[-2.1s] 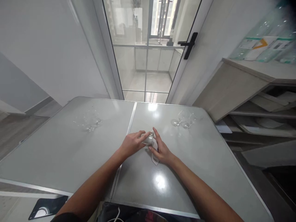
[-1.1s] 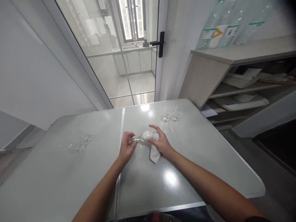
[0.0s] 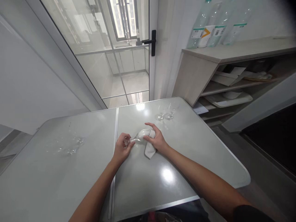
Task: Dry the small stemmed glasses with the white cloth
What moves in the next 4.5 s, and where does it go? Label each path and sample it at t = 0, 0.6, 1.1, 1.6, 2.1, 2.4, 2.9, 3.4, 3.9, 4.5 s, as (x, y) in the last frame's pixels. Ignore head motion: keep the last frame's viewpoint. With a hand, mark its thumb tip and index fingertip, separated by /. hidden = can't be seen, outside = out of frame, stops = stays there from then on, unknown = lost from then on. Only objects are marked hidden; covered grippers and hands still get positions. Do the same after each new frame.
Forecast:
white cloth: (150, 146) (150, 146) (150, 145) (150, 146) (151, 146) (151, 146) (151, 146) (147, 151) (147, 147) (146, 150)
small clear stemmed glass: (139, 137) (141, 138) (140, 140) (141, 139) (141, 139) (141, 139) (139, 139) (136, 140) (136, 141) (135, 143)
left hand: (134, 142)/(130, 140) (135, 143)/(134, 142) (134, 144)/(134, 143) (136, 146)/(136, 142) (136, 147)/(135, 145) (135, 144)/(134, 142) (133, 143)/(129, 142) unknown
right hand: (144, 137)/(145, 125) (143, 138)/(145, 126) (144, 145)/(141, 129) (143, 141)/(143, 127) (143, 144)/(142, 129) (143, 143)/(144, 127) (143, 140)/(144, 126) (141, 143)/(141, 132) (141, 147)/(138, 139) (140, 148)/(137, 140)

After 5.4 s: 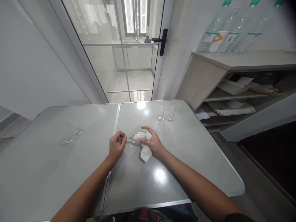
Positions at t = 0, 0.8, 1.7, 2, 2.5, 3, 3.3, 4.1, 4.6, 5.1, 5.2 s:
white cloth: (146, 148) (144, 147) (147, 141) (147, 141) (148, 142) (152, 135) (149, 150) (140, 129) (147, 153) (136, 141) (138, 142)
small clear stemmed glass: (135, 138) (135, 137) (139, 135) (138, 137) (141, 139) (139, 133) (145, 146) (139, 141) (140, 146) (137, 135) (137, 136)
left hand: (125, 137)/(124, 140) (126, 137)/(124, 138) (133, 140)/(129, 141) (133, 139)/(129, 138) (136, 142)/(134, 146) (133, 141)/(132, 147) (138, 149)/(136, 153) (134, 145)/(131, 150) (134, 148)/(132, 151) (134, 142)/(131, 148) (135, 142)/(131, 150)
right hand: (140, 141)/(141, 129) (140, 141)/(141, 130) (142, 139)/(146, 128) (143, 143)/(142, 134) (144, 139)/(146, 131) (153, 138)/(151, 124) (151, 132)/(139, 139) (138, 146)/(132, 140) (143, 136)/(140, 141) (145, 137)/(144, 124) (144, 140)/(142, 126)

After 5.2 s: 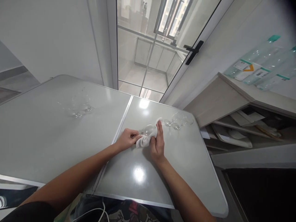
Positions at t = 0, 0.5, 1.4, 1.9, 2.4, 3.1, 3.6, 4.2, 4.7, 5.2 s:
white cloth: (147, 138) (150, 148) (149, 141) (150, 143) (152, 145) (148, 141) (148, 137) (149, 138) (151, 135) (155, 134)
small clear stemmed glass: (147, 132) (145, 140) (148, 135) (148, 135) (145, 133) (142, 138) (141, 134) (141, 132) (139, 129) (142, 135)
left hand: (141, 137)/(135, 142) (140, 143)/(135, 145) (143, 145)/(144, 146) (144, 146)/(141, 150) (144, 144)/(149, 136) (138, 136)/(143, 129) (137, 133)/(142, 125) (137, 131)/(140, 122) (138, 137)/(135, 122) (141, 144)/(140, 132)
right hand: (153, 137)/(156, 124) (152, 133)/(147, 136) (155, 147)/(146, 134) unknown

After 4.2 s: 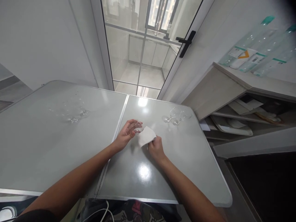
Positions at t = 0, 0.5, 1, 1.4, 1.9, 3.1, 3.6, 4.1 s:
white cloth: (147, 137) (148, 133) (153, 132) (155, 130) (156, 131) (150, 139) (147, 138) (146, 151)
small clear stemmed glass: (139, 131) (135, 128) (140, 134) (140, 135) (142, 142) (140, 136) (138, 132) (141, 139)
left hand: (134, 131)/(136, 121) (135, 137)/(131, 122) (139, 144)/(137, 131) (139, 143)/(137, 132) (141, 147)/(142, 138) (141, 144)/(138, 129) (138, 138)/(137, 124) (132, 142)/(139, 128)
right hand: (147, 137)/(145, 137) (160, 125)/(146, 124) (158, 127)/(150, 125) (154, 129)/(151, 125) (149, 132)/(151, 130) (143, 144)/(141, 140) (141, 141)/(140, 140) (143, 146)/(141, 148)

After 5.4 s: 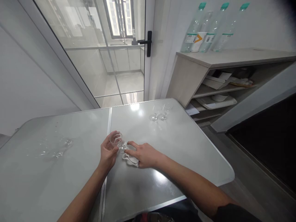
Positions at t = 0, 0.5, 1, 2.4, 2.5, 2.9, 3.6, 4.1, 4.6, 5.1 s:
white cloth: (131, 160) (132, 157) (154, 133) (144, 136) (142, 144) (136, 148) (135, 148) (135, 152) stops
small clear stemmed glass: (119, 142) (126, 141) (162, 121) (168, 121) stops
small clear stemmed glass: (54, 152) (54, 152) (54, 152) (54, 152) (54, 152) (54, 152) (54, 152) (54, 152) (48, 155) (90, 133)
left hand: (118, 147)/(115, 133) (126, 149)/(119, 130) (122, 141)/(119, 134) (130, 148)/(132, 137) (132, 150)/(132, 135) (129, 146)/(128, 146) (91, 139)/(90, 136) (50, 148)/(18, 152) (53, 145)/(26, 155) (94, 138)/(75, 133)
right hand: (134, 163)/(125, 152) (133, 159)/(130, 150) (159, 138)/(160, 133) (144, 140)/(142, 138) (142, 144)/(139, 140) (139, 140)/(135, 140) (143, 137)/(141, 134) (141, 142)/(140, 138) stops

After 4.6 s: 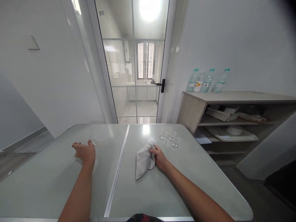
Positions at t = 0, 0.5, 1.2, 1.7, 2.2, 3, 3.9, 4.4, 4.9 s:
white cloth: (145, 160) (145, 158) (149, 146) (147, 150) (145, 150) hidden (149, 158) (144, 162) (145, 158)
small clear stemmed glass: (81, 149) (113, 138) (137, 147) (143, 151) (142, 152) (142, 152) (143, 155) (142, 154) (143, 151)
left hand: (91, 141)/(76, 142) (119, 139)/(109, 132) (137, 150)/(137, 140) (141, 157)/(142, 149) (141, 157)/(142, 149) (138, 157)/(140, 151) (137, 154)/(138, 154) (138, 155)/(137, 155) (139, 154)/(139, 151)
right hand: (150, 152)/(150, 150) (151, 150)/(150, 148) (152, 145)/(152, 140) (147, 149)/(148, 138) (146, 154)/(144, 144) unknown

